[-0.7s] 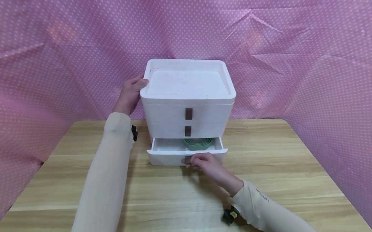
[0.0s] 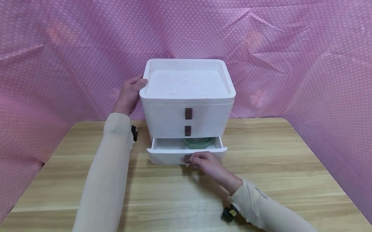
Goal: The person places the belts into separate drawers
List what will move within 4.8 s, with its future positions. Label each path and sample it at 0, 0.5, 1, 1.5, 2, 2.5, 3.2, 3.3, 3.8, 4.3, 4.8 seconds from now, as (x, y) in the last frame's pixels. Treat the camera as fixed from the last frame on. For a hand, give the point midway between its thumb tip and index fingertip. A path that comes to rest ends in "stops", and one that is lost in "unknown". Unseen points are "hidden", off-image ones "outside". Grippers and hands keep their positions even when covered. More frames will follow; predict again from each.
right hand: (187, 162) (186, 161) (186, 160) (186, 160) (187, 159) (186, 157) (186, 156) (186, 156) (186, 154) stops

